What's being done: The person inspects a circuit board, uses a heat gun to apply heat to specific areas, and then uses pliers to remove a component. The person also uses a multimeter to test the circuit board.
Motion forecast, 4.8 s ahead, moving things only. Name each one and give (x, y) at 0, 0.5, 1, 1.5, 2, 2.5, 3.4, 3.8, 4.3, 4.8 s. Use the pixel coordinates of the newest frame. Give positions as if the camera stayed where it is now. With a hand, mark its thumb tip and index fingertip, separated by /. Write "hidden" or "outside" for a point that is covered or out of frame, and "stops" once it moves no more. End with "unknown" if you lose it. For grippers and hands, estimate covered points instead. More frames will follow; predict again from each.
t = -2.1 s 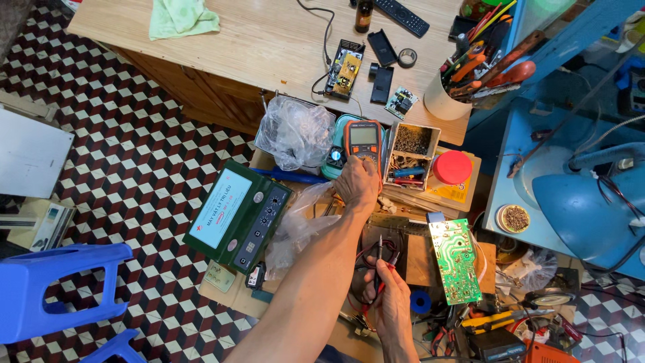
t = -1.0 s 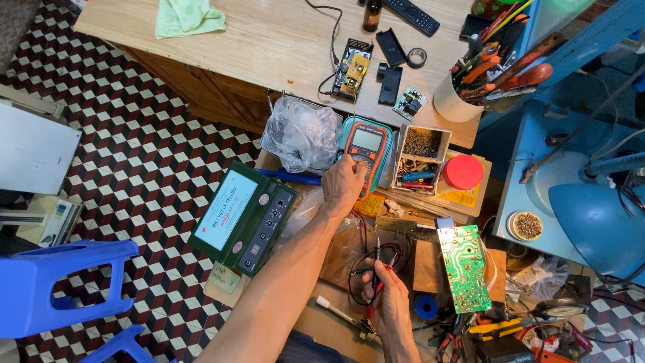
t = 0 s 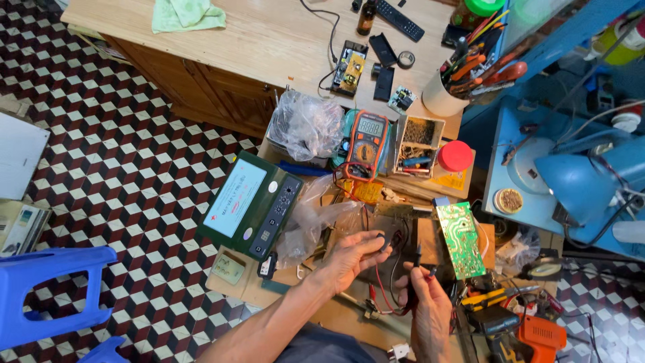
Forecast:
red test probe: (428, 276) (430, 278) (449, 284) (443, 279) (434, 275) (432, 275) (428, 284) (423, 284) (421, 288) (425, 291)
black test probe: (416, 264) (415, 265) (434, 275) (430, 269) (419, 267) (421, 286) (402, 302) stops
small black box capacitor: hidden (403, 241) (421, 246) (418, 240) (409, 235) (414, 242) (405, 256) (406, 260) stops
left hand: (378, 239)/(380, 233) (404, 248)/(395, 236) (424, 255)/(418, 242) (421, 248)/(416, 242) (410, 243)/(406, 238) (420, 251)/(411, 239) (408, 265)/(405, 249) (410, 272)/(408, 254) stops
right hand: (419, 270)/(406, 264) (423, 276)/(408, 275) (440, 281)/(425, 281) (436, 274)/(419, 274) (425, 271)/(410, 272) (424, 272)/(410, 273) (432, 267)/(418, 250) (427, 269)/(415, 256) (427, 272)/(414, 255) (432, 274)/(416, 257)

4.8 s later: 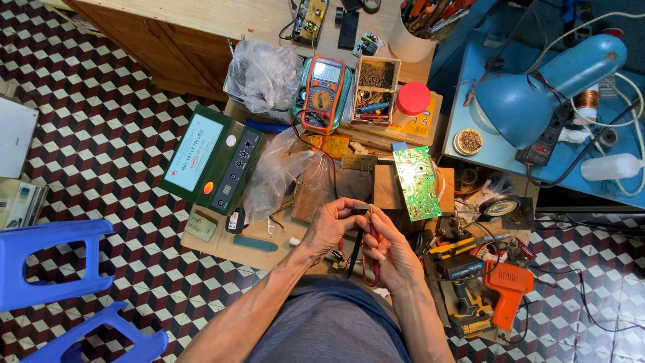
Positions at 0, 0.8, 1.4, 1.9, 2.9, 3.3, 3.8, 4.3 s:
right hand: (378, 218)/(367, 205) (379, 217)/(370, 213) stops

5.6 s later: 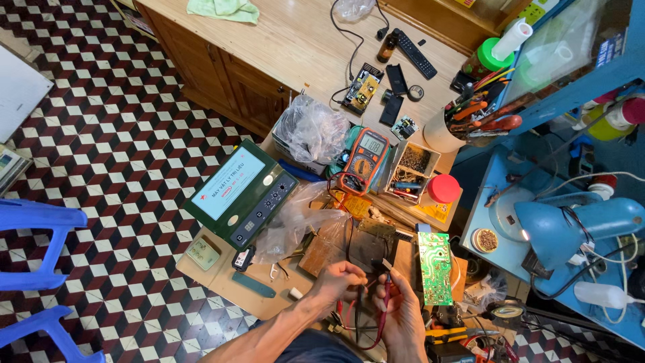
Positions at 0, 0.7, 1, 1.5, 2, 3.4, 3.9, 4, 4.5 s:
red test probe: (386, 299) (404, 297) (400, 299) (395, 302) (391, 302) (385, 286) (380, 283) stops
black test probe: (359, 297) (362, 264) (371, 265) (370, 263) (369, 261) (361, 262) (359, 265) stops
small black box capacitor: (381, 265) (403, 261) (403, 256) (398, 255) (395, 254) (383, 254) (377, 261) stops
left hand: (362, 278)/(363, 274) (363, 249)/(372, 256) (384, 262)/(389, 257) (384, 265)/(388, 259) (381, 262)/(385, 259) (370, 257)/(368, 254) (366, 262)/(362, 260) stops
right hand: (396, 272)/(390, 272) (420, 270)/(412, 270) (418, 265)/(408, 267) (411, 265)/(401, 264) (407, 266)/(397, 266) (389, 270)/(381, 268) (384, 275)/(378, 272) stops

